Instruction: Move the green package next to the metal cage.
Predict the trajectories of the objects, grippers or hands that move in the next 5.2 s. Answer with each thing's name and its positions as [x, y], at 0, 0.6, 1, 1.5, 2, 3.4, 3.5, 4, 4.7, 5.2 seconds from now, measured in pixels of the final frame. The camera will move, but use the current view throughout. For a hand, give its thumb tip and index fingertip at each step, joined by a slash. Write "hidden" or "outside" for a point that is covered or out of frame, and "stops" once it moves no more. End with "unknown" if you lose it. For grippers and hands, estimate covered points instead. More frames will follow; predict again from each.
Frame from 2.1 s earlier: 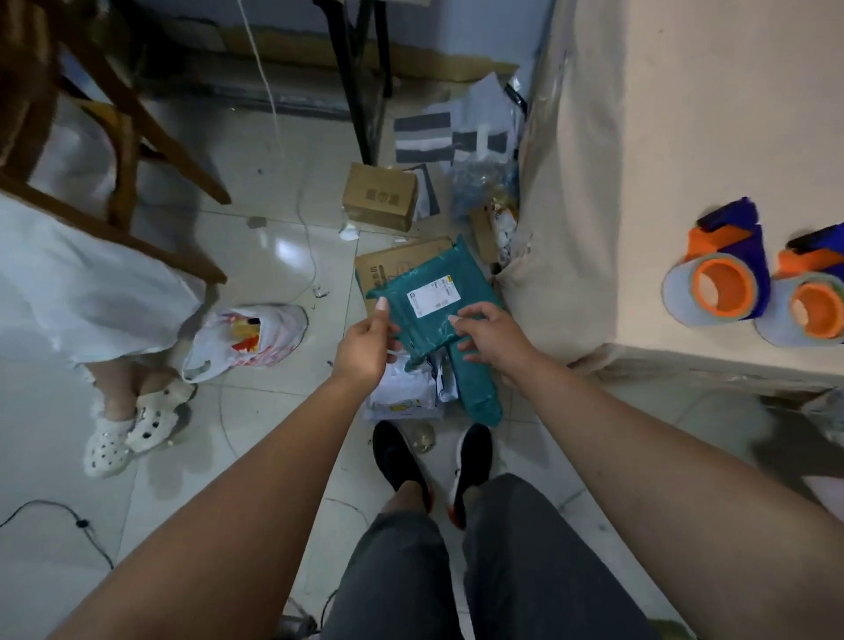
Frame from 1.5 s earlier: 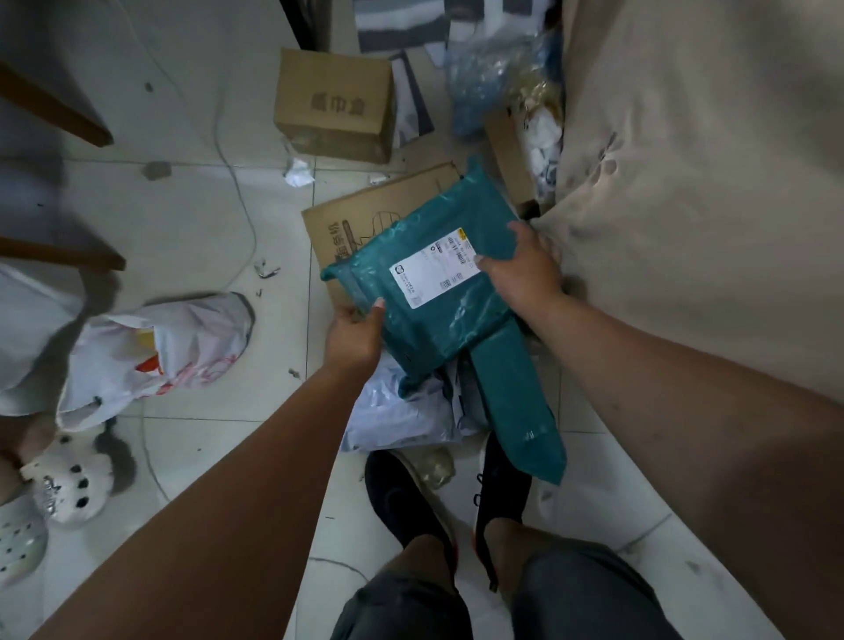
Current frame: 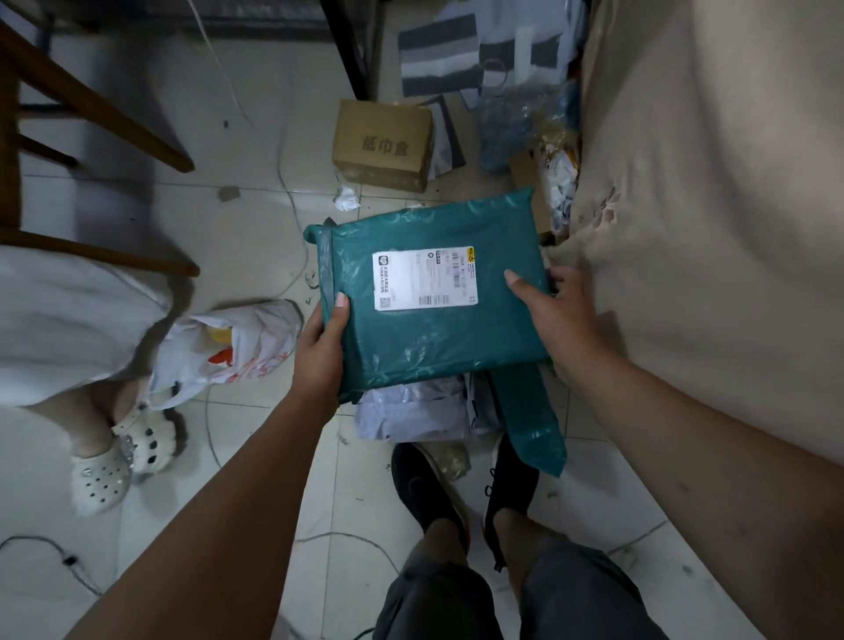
green mailer package: [429, 290] [273, 408] hidden hidden hidden hidden hidden outside outside outside
left hand: [344, 298]/[348, 300] [19, 308]/[116, 293] unknown
right hand: [506, 274]/[531, 275] [606, 337]/[636, 264] unknown

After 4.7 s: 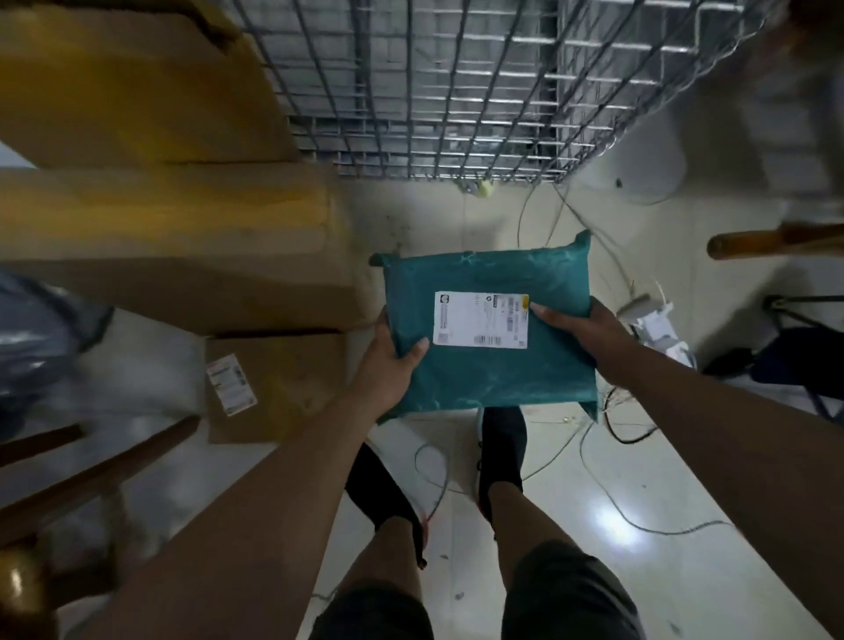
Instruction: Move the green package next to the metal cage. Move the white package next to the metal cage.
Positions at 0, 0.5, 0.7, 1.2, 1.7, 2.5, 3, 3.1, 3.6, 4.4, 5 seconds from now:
green mailer package: [488, 330] [492, 262] [479, 252] [459, 244] [571, 289] stops
left hand: [427, 338]/[404, 312] [415, 264]/[393, 257] [413, 258]/[395, 253] [405, 259]/[385, 248] [434, 246]/[428, 236] unknown
right hand: [532, 312]/[536, 306] [502, 260]/[505, 259] [495, 248]/[498, 250] [478, 247]/[485, 251] [471, 244]/[491, 229] unknown

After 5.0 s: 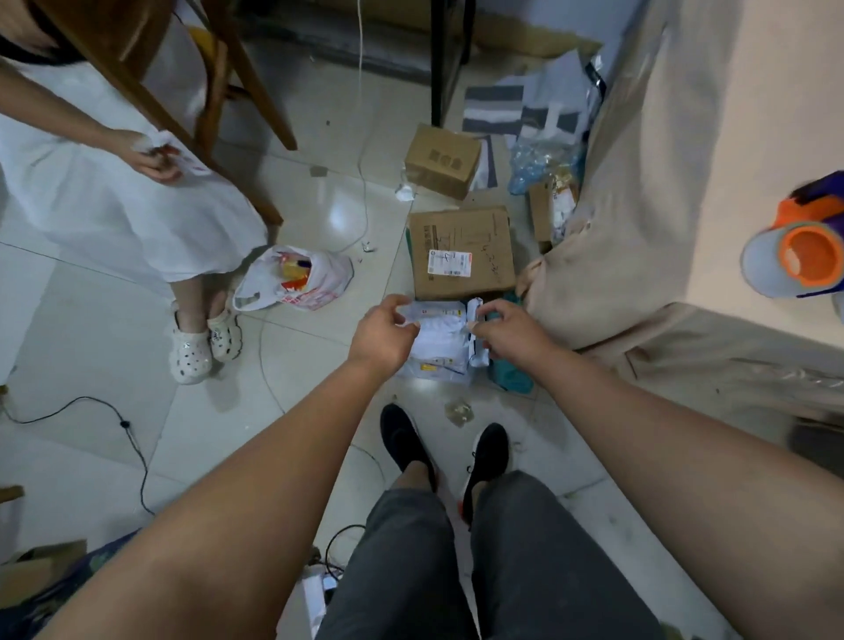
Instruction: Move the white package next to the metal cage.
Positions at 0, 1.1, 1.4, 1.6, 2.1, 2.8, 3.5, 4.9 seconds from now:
white mailer package: [435, 337] [430, 330] [419, 320] [411, 298] [365, 280] [298, 286] outside outside
left hand: [414, 323]/[410, 301] [411, 330]/[410, 331] [385, 317]/[389, 317] [368, 295]/[376, 302] [308, 258]/[313, 256] [178, 312]/[215, 294] outside outside
right hand: [466, 327]/[474, 320] [437, 326]/[463, 316] [438, 306]/[456, 301] [432, 274]/[456, 271] [399, 235]/[407, 240] [350, 198]/[336, 205] outside outside

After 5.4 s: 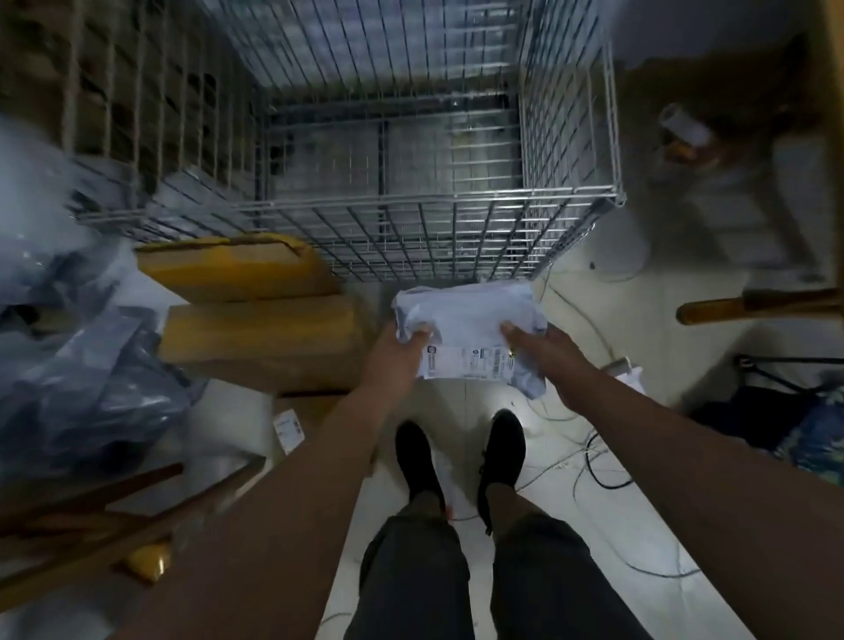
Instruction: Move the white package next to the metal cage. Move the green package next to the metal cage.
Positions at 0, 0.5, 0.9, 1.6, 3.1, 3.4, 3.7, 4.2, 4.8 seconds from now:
white mailer package: [468, 334] [444, 317] [436, 318] [432, 326] stops
left hand: [430, 324]/[417, 320] [418, 314]/[408, 311] [417, 314]/[406, 309] [421, 301]/[423, 296] outside outside outside outside outside
right hand: [502, 325]/[500, 331] [458, 310]/[461, 319] [450, 311]/[457, 322] [450, 306]/[453, 301] outside outside outside outside outside

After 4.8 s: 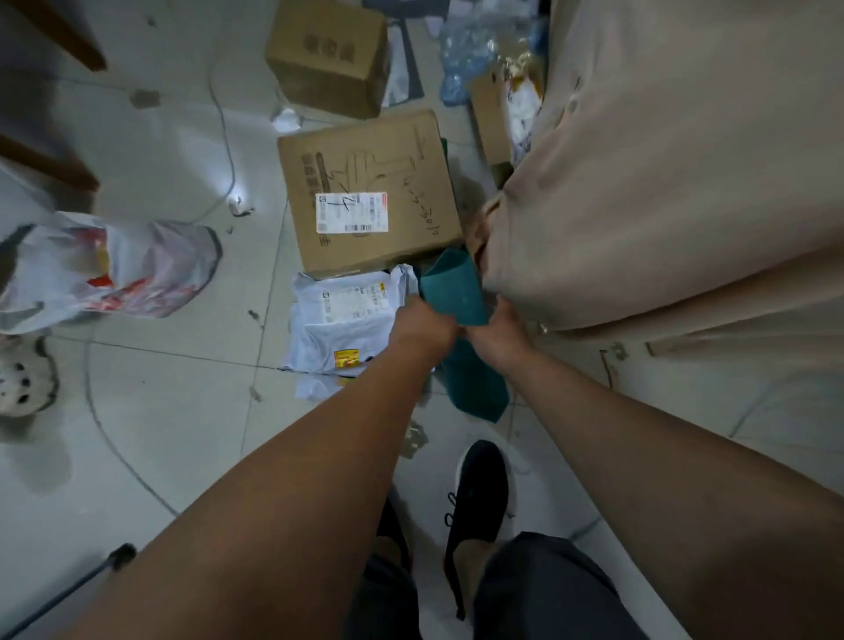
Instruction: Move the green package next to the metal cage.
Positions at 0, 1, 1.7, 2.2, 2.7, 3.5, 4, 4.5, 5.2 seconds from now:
green mailer package with handwritten label: [464, 333] [362, 367] outside hidden hidden hidden hidden outside outside
left hand: [445, 321]/[425, 307] [281, 343]/[273, 318] unknown
right hand: [448, 320]/[472, 298] [511, 321]/[534, 311] outside/[144, 179] unknown

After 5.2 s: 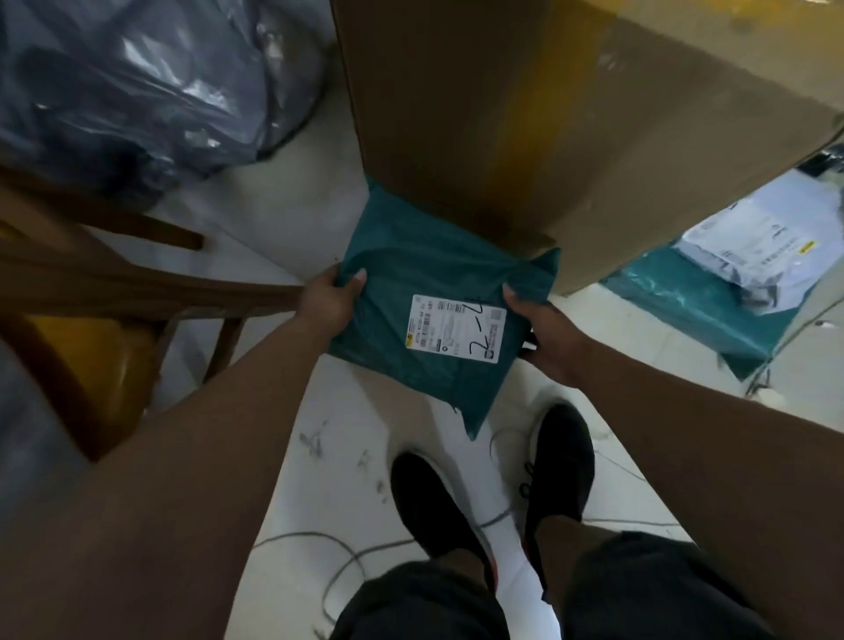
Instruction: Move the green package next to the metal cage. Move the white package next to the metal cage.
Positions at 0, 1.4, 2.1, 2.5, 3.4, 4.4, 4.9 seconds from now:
green mailer package with handwritten label: [442, 306] [461, 370] [461, 370] [461, 370] hidden hidden hidden

